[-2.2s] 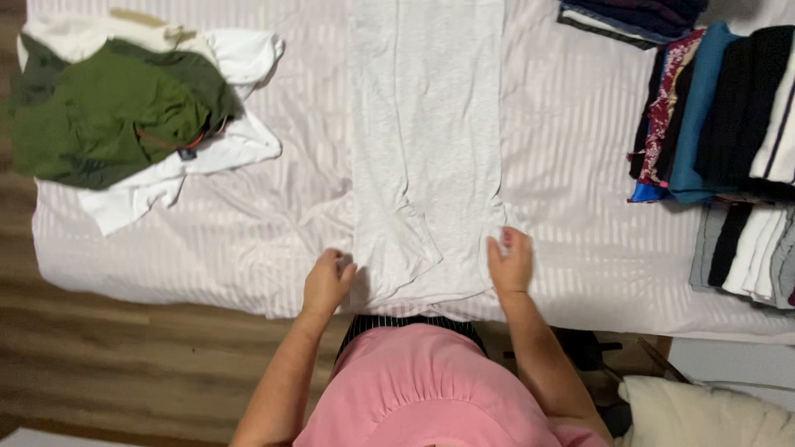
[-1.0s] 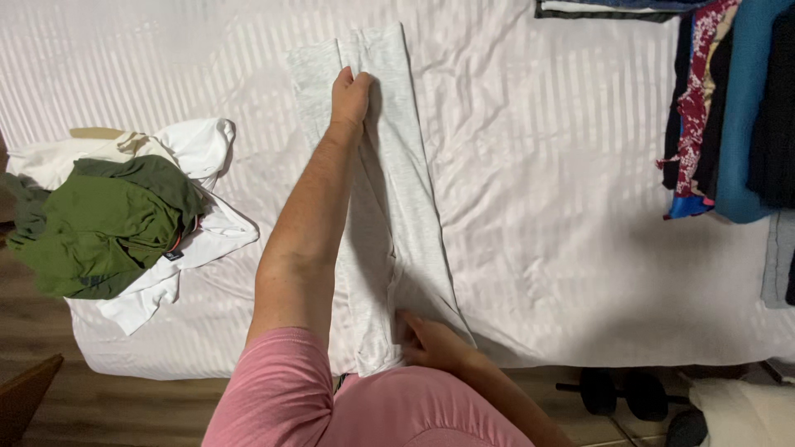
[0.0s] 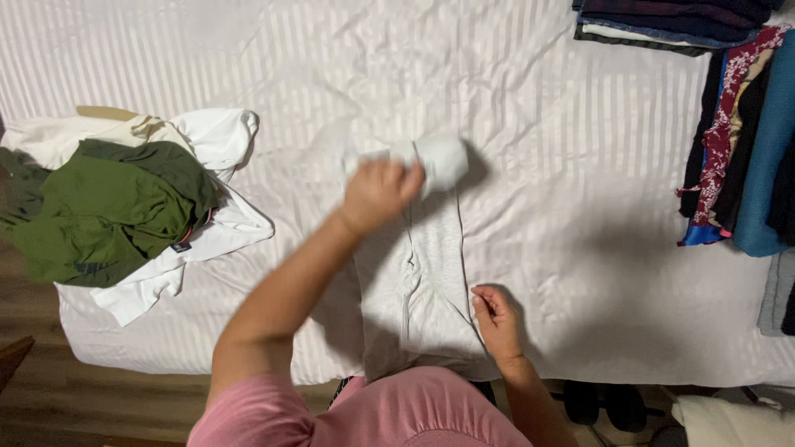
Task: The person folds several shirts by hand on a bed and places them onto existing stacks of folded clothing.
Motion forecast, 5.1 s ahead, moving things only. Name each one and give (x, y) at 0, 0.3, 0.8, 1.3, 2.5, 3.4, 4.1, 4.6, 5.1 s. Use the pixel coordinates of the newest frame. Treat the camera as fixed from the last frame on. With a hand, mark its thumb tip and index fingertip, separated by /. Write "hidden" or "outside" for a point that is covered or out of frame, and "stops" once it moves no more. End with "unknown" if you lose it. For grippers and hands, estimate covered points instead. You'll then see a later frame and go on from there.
light gray buttoned shirt: (416, 242) (412, 260) (415, 256) (418, 255) (407, 193) (415, 211) (462, 239) outside outside
left hand: (409, 178)/(420, 168) (415, 274)/(407, 252) (331, 165)/(331, 177) (359, 243)/(354, 255) (325, 218)/(338, 220) (381, 281)/(372, 271) (385, 284)/(374, 297) (396, 265)/(352, 268) (392, 266)/(357, 269)
right hand: (478, 293)/(476, 285) (467, 270)/(472, 255) (448, 153)/(459, 160) (441, 238)/(460, 236) (454, 215)/(450, 214) (435, 286)/(439, 283) (478, 284)/(472, 264) outside outside

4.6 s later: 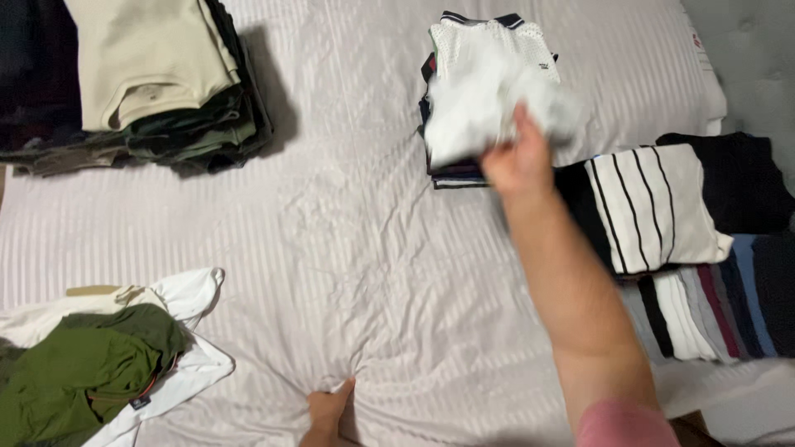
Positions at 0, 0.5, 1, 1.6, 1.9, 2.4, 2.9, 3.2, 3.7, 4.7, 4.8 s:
light gray buttoned shirt: (499, 109) (496, 64) (505, 56) (491, 51) (501, 64) (506, 92) (505, 71) (493, 67) stops
green printed T-shirt: (77, 382) (77, 382) (77, 382) (77, 382) (77, 382) (77, 382) (77, 382) (77, 382) (77, 382) (16, 416) outside
left hand: (356, 379)/(316, 397) (352, 381)/(321, 396) (352, 378)/(329, 396) (353, 381)/(330, 396) (352, 384)/(335, 403) (352, 386)/(328, 404) (351, 380)/(327, 396) (352, 377)/(319, 396) (355, 378)/(323, 383) (47, 404)/(41, 396) outside
right hand: (517, 103)/(506, 91) (530, 57)/(507, 65) (536, 79)/(531, 79) (509, 23)/(535, 1) (458, 82)/(478, 53) (463, 122)/(481, 92) (469, 98)/(491, 68) (477, 114)/(503, 76) (372, 398)/(368, 363) (368, 435)/(367, 372) (369, 433)/(368, 371)

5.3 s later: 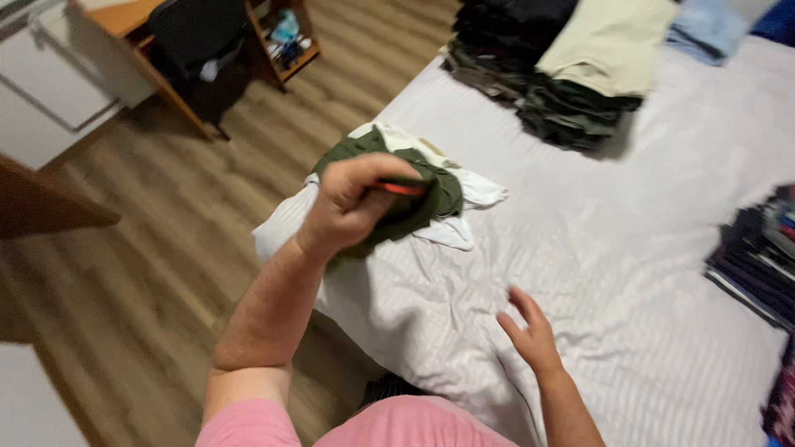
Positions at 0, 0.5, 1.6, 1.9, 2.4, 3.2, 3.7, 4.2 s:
green printed T-shirt: (385, 214) (530, 442) outside outside (618, 341) (735, 221) (590, 297) (559, 311)
left hand: (396, 189)/(414, 176) (534, 387)/(563, 396) (575, 399)/(606, 405) (577, 373)/(607, 385) (580, 145)/(587, 142) (575, 165)/(584, 159) (456, 317)/(462, 313) (415, 335)/(414, 337)
right hand: (500, 316)/(512, 289) outside/(618, 437) outside outside outside outside outside outside

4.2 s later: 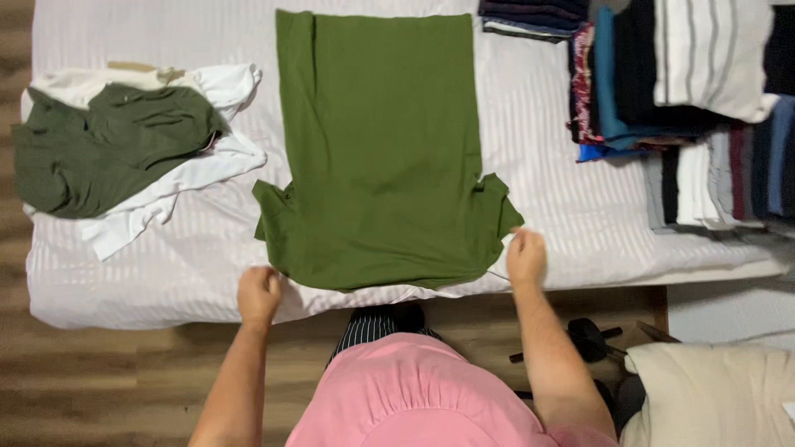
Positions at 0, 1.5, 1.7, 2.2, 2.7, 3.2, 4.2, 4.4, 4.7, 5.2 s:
green printed T-shirt: (383, 155) (332, 134) (330, 124) (388, 132) (413, 142) (414, 155) (412, 164) (419, 157) (428, 149) (392, 137)
left hand: (274, 275)/(275, 277) (258, 241)/(259, 242) (271, 243)/(274, 240) (400, 232)/(402, 219) (359, 285)/(351, 253) (347, 300)/(354, 280) (432, 129)/(426, 131) (468, 70)/(462, 72) (454, 71)/(454, 67) (390, 51)/(381, 42)
right hand: (516, 238)/(511, 236) (292, 53)/(293, 54) (279, 40)/(284, 42) (382, 71)/(397, 60) (414, 215)/(436, 206) (426, 221)/(431, 207) (492, 219)/(515, 209) (496, 219)/(508, 222) (484, 229)/(480, 218) (392, 238)/(387, 215)

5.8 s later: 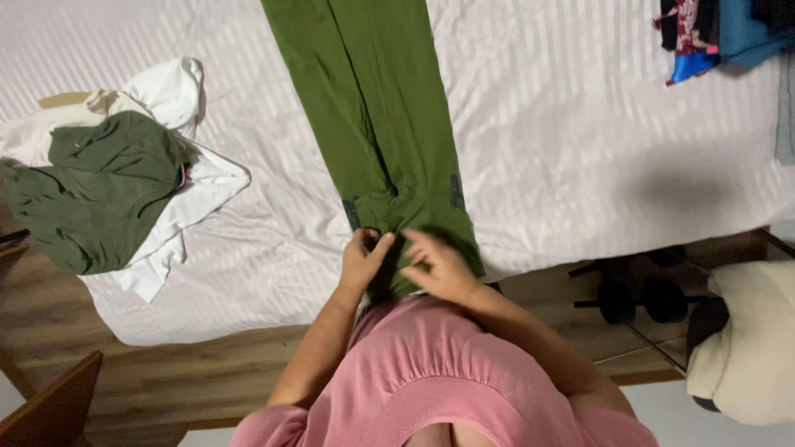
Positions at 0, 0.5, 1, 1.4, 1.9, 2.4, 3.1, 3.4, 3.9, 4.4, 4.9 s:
green printed T-shirt: (379, 130) (380, 141) (380, 140) (376, 137) (363, 106) (371, 91) (371, 133) (392, 167) (394, 170) (378, 127) (383, 118)
left hand: (392, 236)/(377, 235) (392, 241)/(385, 220) (412, 231)/(410, 218) (428, 189)/(427, 174) (289, 103)/(288, 99) outside (302, 104)/(295, 82) (333, 183)/(327, 161) (356, 228)/(346, 226) (306, 159)/(337, 167) (343, 178)/(338, 186)
right hand: (403, 271)/(405, 230) (479, 280)/(470, 268) (480, 288)/(472, 270) (432, 262)/(419, 252) (441, 164)/(428, 157) outside (425, 40)/(431, 27) (441, 143)/(430, 130) (447, 210)/(456, 208) (448, 104)/(452, 112) (445, 157)/(461, 152)

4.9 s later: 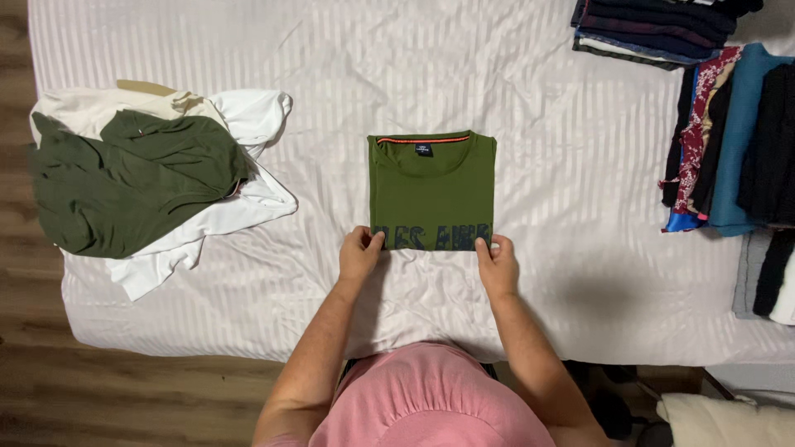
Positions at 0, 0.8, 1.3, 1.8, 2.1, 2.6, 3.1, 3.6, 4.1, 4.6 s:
green printed T-shirt: (431, 191) (435, 204) (442, 284) (462, 326) (514, 329) outside outside outside outside outside
left hand: (383, 233)/(374, 239) (401, 237)/(388, 229) (408, 308)/(402, 304) (465, 289)/(474, 292) (450, 265)/(446, 260) (465, 246)/(404, 236) (462, 243)/(409, 242) stops
right hand: (479, 241)/(492, 239) (468, 260)/(465, 266) (497, 301)/(515, 274) (467, 314)/(462, 301) (558, 314)/(529, 296) outside outside outside outside (627, 130)/(619, 81)

